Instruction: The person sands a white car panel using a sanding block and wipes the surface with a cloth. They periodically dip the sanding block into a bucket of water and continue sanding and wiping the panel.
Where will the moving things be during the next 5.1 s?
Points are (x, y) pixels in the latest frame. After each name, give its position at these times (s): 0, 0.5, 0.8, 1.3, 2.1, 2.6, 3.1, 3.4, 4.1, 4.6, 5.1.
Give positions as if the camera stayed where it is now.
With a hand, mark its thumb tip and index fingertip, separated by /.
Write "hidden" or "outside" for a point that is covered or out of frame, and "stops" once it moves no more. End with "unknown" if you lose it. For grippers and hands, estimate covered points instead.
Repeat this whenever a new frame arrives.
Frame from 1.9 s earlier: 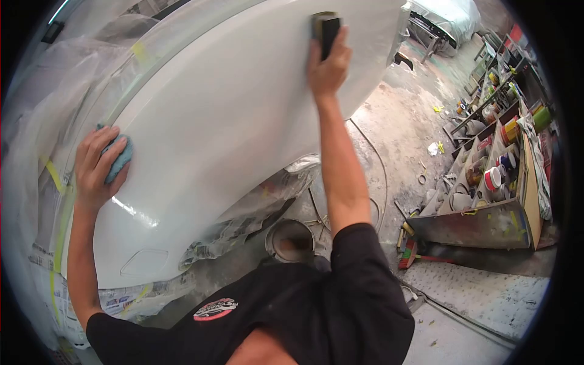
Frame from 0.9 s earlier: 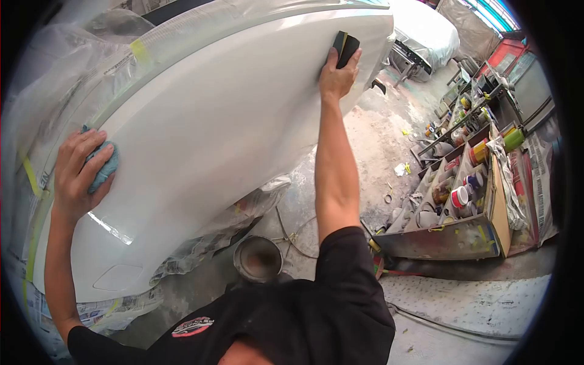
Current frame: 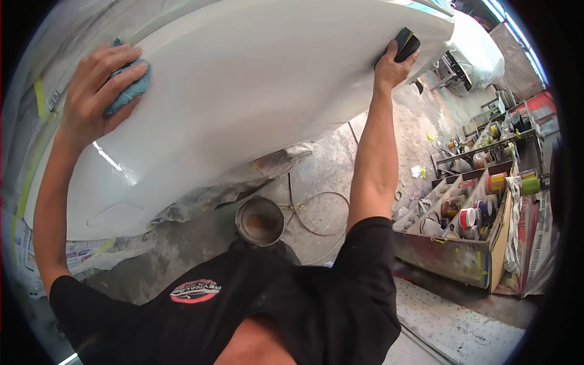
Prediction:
black sanding block: (404, 46) (386, 31) (385, 32) (376, 39) (286, 58) (237, 90) (282, 51) (374, 43) (229, 79) (271, 61) (344, 43)
blue cloth: (128, 82) (128, 82) (126, 90) (169, 127) (120, 148) (128, 155) hidden hidden hidden (143, 160) (140, 161)
left hand: (129, 88)/(141, 63) (127, 90)/(136, 66) (129, 90)/(128, 64) (188, 127)/(169, 115) (123, 143)/(106, 151) (120, 145)/(104, 156) (118, 147)/(105, 166) (119, 145)/(106, 165) (129, 156)/(110, 163) stops
right hand: (385, 38)/(411, 47) (362, 31)/(401, 32) (367, 38)/(402, 31) (367, 47)/(389, 31) (305, 63)/(300, 44) (272, 69)/(242, 72) (311, 45)/(286, 52) (373, 43)/(360, 37) (253, 62)/(212, 85) (286, 53)/(250, 65) (347, 42)/(322, 37)

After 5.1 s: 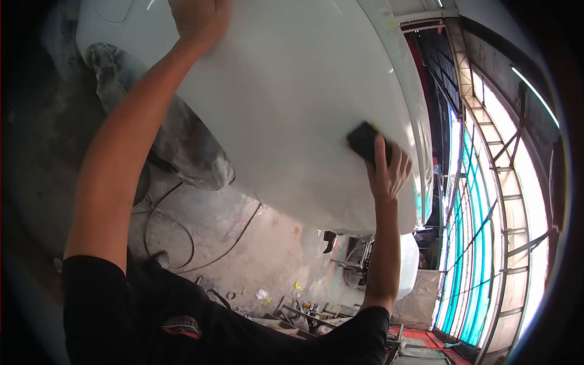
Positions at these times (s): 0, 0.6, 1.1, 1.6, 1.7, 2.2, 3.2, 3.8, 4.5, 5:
black sanding block: (369, 144) (381, 161) (375, 167) (362, 125) (374, 161) (354, 90) outside (392, 91) (400, 159) (337, 83)
right hand: (366, 149)/(370, 122) (372, 164)/(385, 142) (369, 163)/(379, 141) (360, 142)/(374, 118) (367, 164)/(381, 144) (346, 107)/(364, 73) (355, 30)/(384, 7) (387, 109)/(424, 105) (383, 147)/(416, 151) (344, 99)/(344, 63)

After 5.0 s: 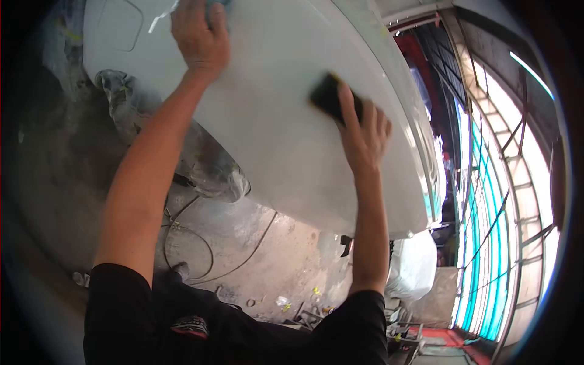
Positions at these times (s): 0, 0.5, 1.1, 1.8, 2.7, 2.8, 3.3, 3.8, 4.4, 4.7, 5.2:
black sanding block: (335, 99) (307, 52) (366, 136) (420, 173) (418, 173) (418, 172) (403, 125) (415, 152) (420, 138) (340, 52) (361, 95)
blue cloth: (214, 9) outside (208, 3) (216, 3) (406, 148) (393, 128) outside stops
left hand: (216, 5)/outside (212, 5)/outside (218, 5)/outside (228, 6)/outside (400, 141)/(411, 152) (383, 122)/(400, 136) outside stops
right hand: (343, 113)/(338, 81) (320, 67)/(301, 35) (359, 143)/(383, 126) (408, 168)/(434, 177) (405, 166)/(430, 181) (406, 166)/(430, 180) (387, 117)/(417, 133) (400, 129)/(422, 149) (407, 128)/(425, 141) (339, 84)/(369, 82) (349, 108)/(380, 117)

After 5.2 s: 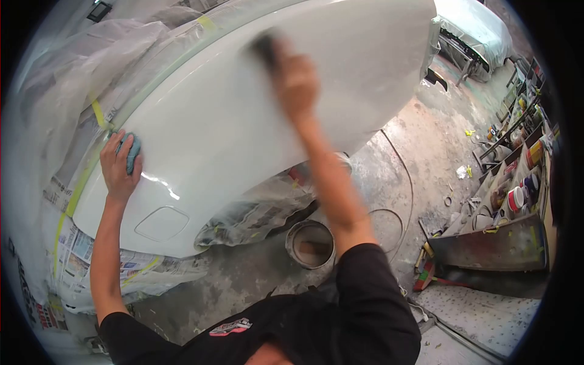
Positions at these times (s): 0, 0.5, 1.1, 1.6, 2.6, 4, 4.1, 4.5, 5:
black sanding block: (267, 50) (285, 34) (364, 17) (339, 24) outside outside outside (303, 3) (339, 30)
right hand: (280, 61)/(290, 37) (287, 46)/(304, 22) (347, 23)/(376, 17) (318, 33)/(346, 17) (304, 12)/outside (310, 11)/outside (327, 3)/outside (299, 17)/outside (328, 41)/(349, 26)

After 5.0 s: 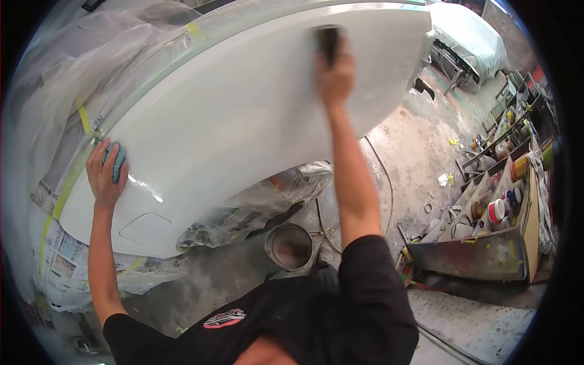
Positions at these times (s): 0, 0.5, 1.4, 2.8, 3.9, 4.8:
black sanding block: (328, 44) (345, 41) (227, 59) (371, 206) (131, 130) (237, 35)
blue cloth: (117, 161) (117, 161) (116, 161) (148, 122) (114, 186) (116, 186)
left hand: (120, 160)/(115, 143) (121, 160)/(116, 143) (120, 160)/(116, 142) (153, 123)/(143, 109) (121, 180)/(107, 173) (121, 182)/(108, 175)
right hand: (316, 55)/(339, 41) (320, 48)/(344, 33) (254, 62)/(248, 37) (363, 211)/(374, 201) (162, 117)/(142, 100) (256, 47)/(255, 24)

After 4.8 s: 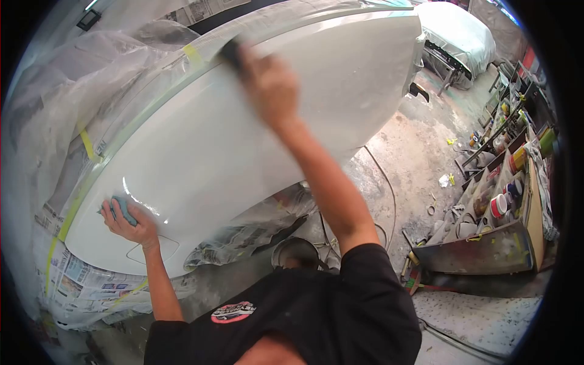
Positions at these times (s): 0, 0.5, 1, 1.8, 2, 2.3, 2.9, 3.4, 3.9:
black sanding block: (235, 57) (213, 120) (257, 87) (216, 88) (327, 31) (172, 109) (149, 135) (222, 100) (305, 62)
right hand: (254, 68)/(252, 45) (245, 106)/(235, 89) (288, 86)/(291, 67) (269, 73)/(269, 48) (314, 43)/(328, 22) (204, 106)/(187, 84) (184, 122)/(162, 105) (252, 104)/(246, 86) (306, 76)/(318, 58)

